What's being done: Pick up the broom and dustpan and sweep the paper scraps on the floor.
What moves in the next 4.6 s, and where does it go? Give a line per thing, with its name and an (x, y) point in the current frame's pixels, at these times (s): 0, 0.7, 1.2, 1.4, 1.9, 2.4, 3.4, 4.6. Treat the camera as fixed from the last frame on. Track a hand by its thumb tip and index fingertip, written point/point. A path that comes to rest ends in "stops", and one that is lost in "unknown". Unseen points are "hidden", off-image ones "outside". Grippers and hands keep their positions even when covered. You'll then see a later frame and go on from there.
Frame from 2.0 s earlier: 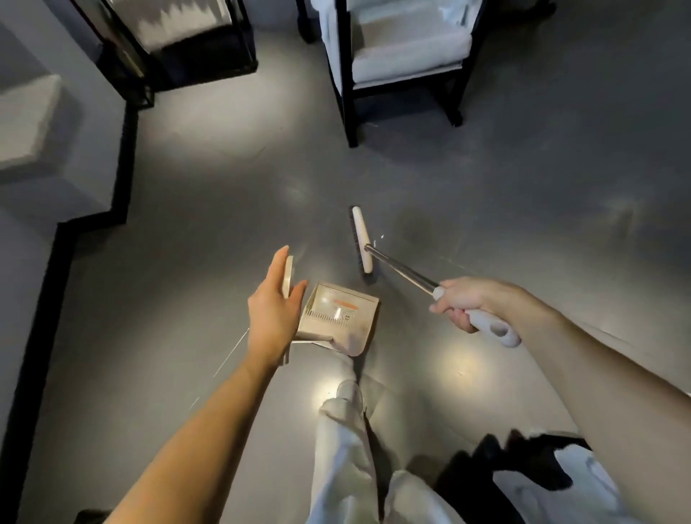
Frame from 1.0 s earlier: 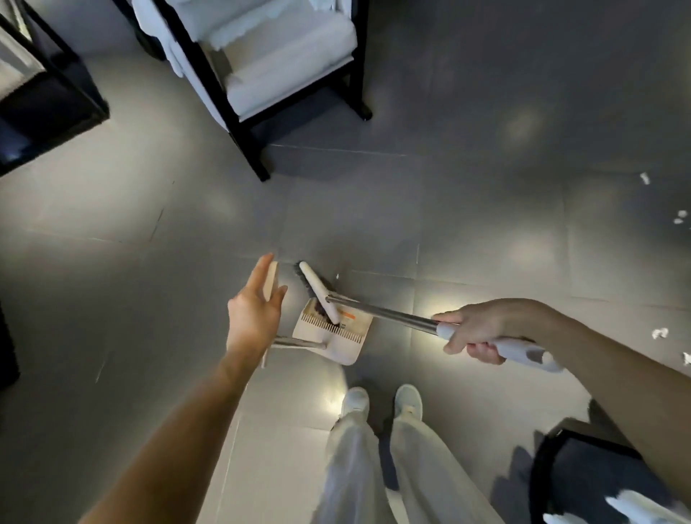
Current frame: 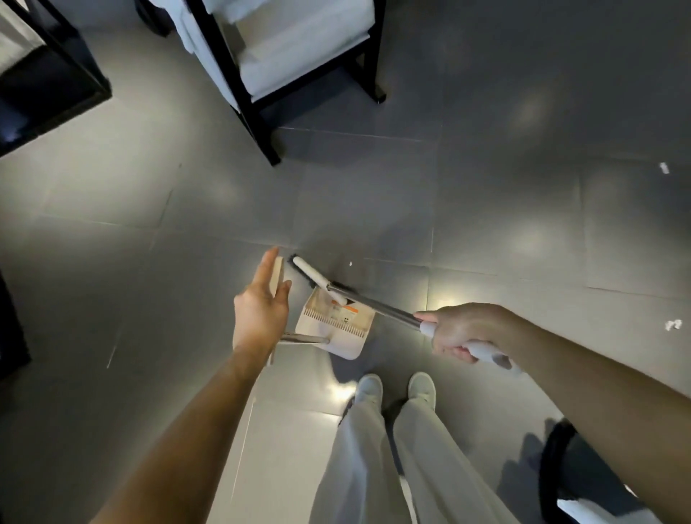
broom with steel pole and white grip: (389, 310) (385, 313) (383, 280) (396, 257) (419, 228) (446, 194) (588, 158) outside
beige long-handled dustpan: (334, 325) (333, 322) (338, 310) (336, 309) (352, 273) (389, 212) (517, 138) outside
left hand: (285, 277)/(271, 244) (287, 265)/(271, 233) (293, 264)/(277, 231) (292, 261)/(276, 227) (319, 224)/(307, 188) (355, 151)/(348, 116) (504, 90)/(515, 63) outside
right hand: (437, 347)/(414, 312) (435, 354)/(409, 316) (423, 331)/(405, 290) (426, 301)/(415, 269) (458, 263)/(447, 230) (466, 224)/(463, 202) (623, 207)/(604, 184) outside

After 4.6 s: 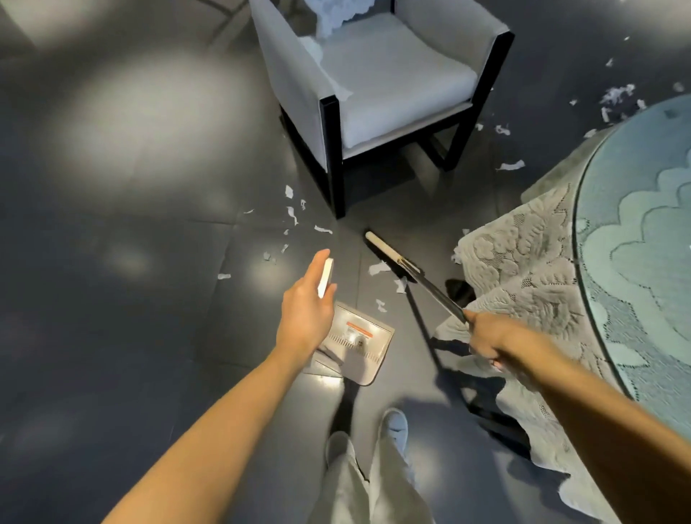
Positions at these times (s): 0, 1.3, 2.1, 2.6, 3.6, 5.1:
broom with steel pole and white grip: (434, 291) (209, 239) (146, 238) (112, 269) (242, 146) (193, 163)
beige long-handled dustpan: (353, 344) (83, 293) (37, 265) (27, 271) (153, 147) (133, 150)
left hand: (328, 283)/(325, 248) (24, 267)/(1, 236) outside outside (126, 115)/(125, 90) (120, 112)/(121, 88)
right hand: (488, 353)/(467, 309) (232, 267)/(231, 255) (154, 265)/(164, 250) (127, 294)/(139, 275) (256, 166)/(260, 160) (197, 187)/(214, 175)

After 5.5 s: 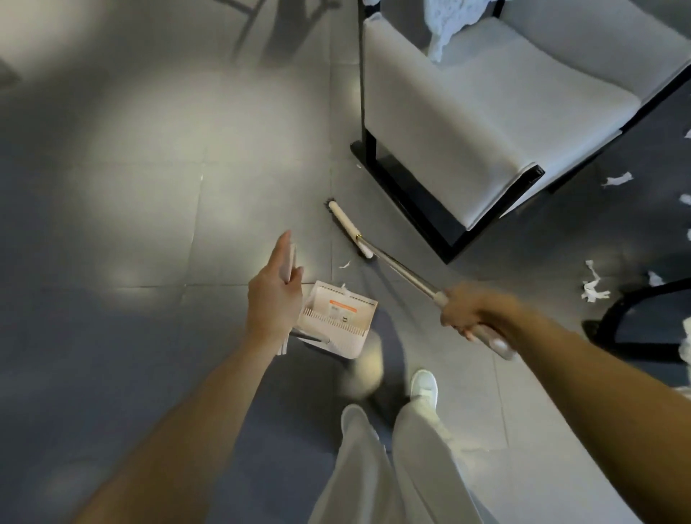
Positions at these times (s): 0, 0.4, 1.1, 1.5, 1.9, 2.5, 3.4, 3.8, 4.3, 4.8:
broom with steel pole and white grip: (412, 279) (397, 324) (421, 198) (382, 112) (367, 129) (366, 140) (595, 405) outside outside outside
beige long-handled dustpan: (335, 321) (325, 315) (339, 219) (324, 120) (316, 102) (291, 113) (502, 304) (633, 271) outside outside
left hand: (297, 269)/(285, 231) (293, 251)/(289, 220) (291, 165)/(281, 133) (290, 93)/(285, 49) (288, 58)/(284, 27) (291, 72)/(300, 44) (522, 242)/(550, 217) (654, 216)/(687, 191) outside outside
right hand: (444, 320)/(440, 313) (452, 373)/(433, 353) (445, 233)/(446, 225) (410, 143)/(408, 134) (391, 151)/(387, 147) (375, 171)/(385, 164) (590, 472)/(608, 450) outside outside outside

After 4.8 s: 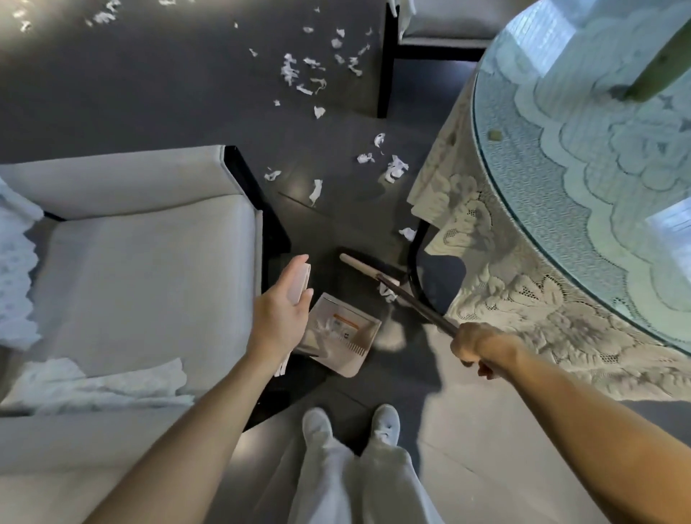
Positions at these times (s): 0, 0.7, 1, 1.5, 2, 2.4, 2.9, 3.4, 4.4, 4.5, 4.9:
broom with steel pole and white grip: (423, 310) (399, 318) (406, 237) (409, 201) (411, 206) (398, 177) (378, 134) (429, 89) (349, 48) (327, 51) (265, 55)
beige long-handled dustpan: (339, 336) (315, 304) (313, 257) (334, 203) (342, 195) (344, 164) (327, 126) (342, 66) outside outside outside
large crumpled paper wad: (395, 169) (395, 169) (395, 169) (395, 169) (395, 169) (395, 169) (395, 169) (395, 169) (353, 118) (346, 108) (280, 70)
small curled paper scrap: (379, 140) (379, 140) (379, 140) (379, 140) (379, 140) (379, 140) (379, 140) (379, 140) (379, 140) (379, 140) outside
left hand: (311, 290)/(303, 254) (304, 251)/(301, 215) (298, 209)/(294, 176) (314, 158)/(312, 128) (316, 147)/(313, 119) (323, 126)/(319, 95) (317, 85)/(315, 57) (329, 32)/(329, 4) outside outside outside
right hand: (476, 350)/(472, 358) (430, 367)/(426, 336) (429, 284)/(430, 254) (434, 246)/(435, 239) (438, 241)/(429, 220) (410, 214)/(412, 194) (391, 159)/(394, 155) (429, 117)/(434, 124) (329, 58)/(354, 67) (307, 61)/(332, 69) (242, 61)/(267, 75)

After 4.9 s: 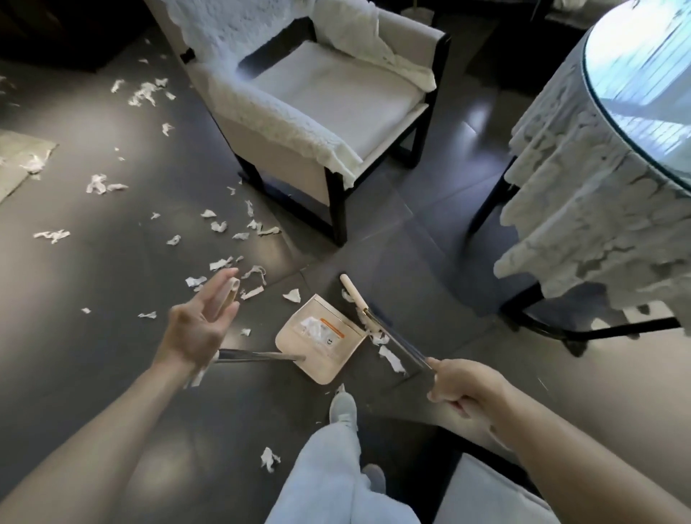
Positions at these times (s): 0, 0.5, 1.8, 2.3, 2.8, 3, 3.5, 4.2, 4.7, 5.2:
broom with steel pole and white grip: (408, 349) (439, 390) (286, 359) (283, 410) (168, 499) (124, 489) outside outside outside outside
beige long-handled dustpan: (321, 339) (269, 406) (212, 342) (181, 360) (54, 399) (50, 408) outside outside outside outside
large crumpled paper wad: (376, 333) (330, 384) (244, 321) hidden hidden hidden hidden hidden hidden hidden
wide white paper strip: (392, 360) (392, 360) (336, 345) hidden hidden hidden hidden hidden hidden hidden
small curled paper scrap: (347, 295) (312, 348) hidden hidden hidden hidden hidden hidden hidden hidden
left hand: (240, 304)/(239, 272) (203, 343)/(206, 316) (212, 288)/(222, 261) (190, 296)/(204, 269) (90, 342)/(89, 330) (92, 356)/(102, 348) (31, 462)/(57, 453) outside outside outside
right hand: (429, 391)/(429, 363) (444, 433)/(457, 391) (279, 410)/(301, 374) (261, 468)/(303, 427) outside outside/(123, 519) outside outside outside outside

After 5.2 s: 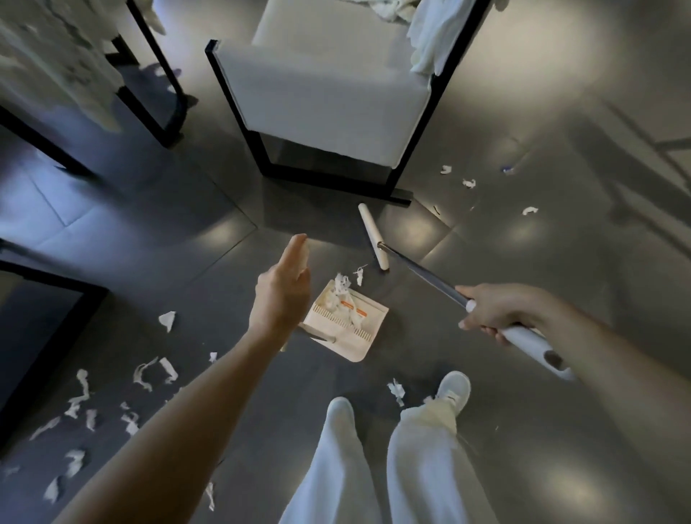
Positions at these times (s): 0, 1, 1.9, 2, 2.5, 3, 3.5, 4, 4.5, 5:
broom with steel pole and white grip: (448, 291) (555, 280) outside outside outside outside outside outside (677, 46) outside
beige long-handled dustpan: (344, 322) (481, 256) (659, 119) (667, 108) outside outside outside outside outside outside
small white paper scrap: (469, 184) (469, 184) (469, 184) (469, 184) (630, 86) hidden hidden hidden hidden hidden
small blue scrap: (507, 170) (507, 170) (507, 170) (507, 170) (512, 181) (517, 194) (513, 196) (509, 198) (509, 198) hidden
left hand: (300, 266)/(308, 237) (460, 200)/(469, 167) (638, 79)/(641, 53) (642, 67)/(644, 44) (663, 60)/(683, 27) outside outside outside outside/(676, 91) outside/(680, 91)
right hand: (461, 323)/(453, 283) (575, 312)/(562, 277) outside outside outside outside outside outside outside outside

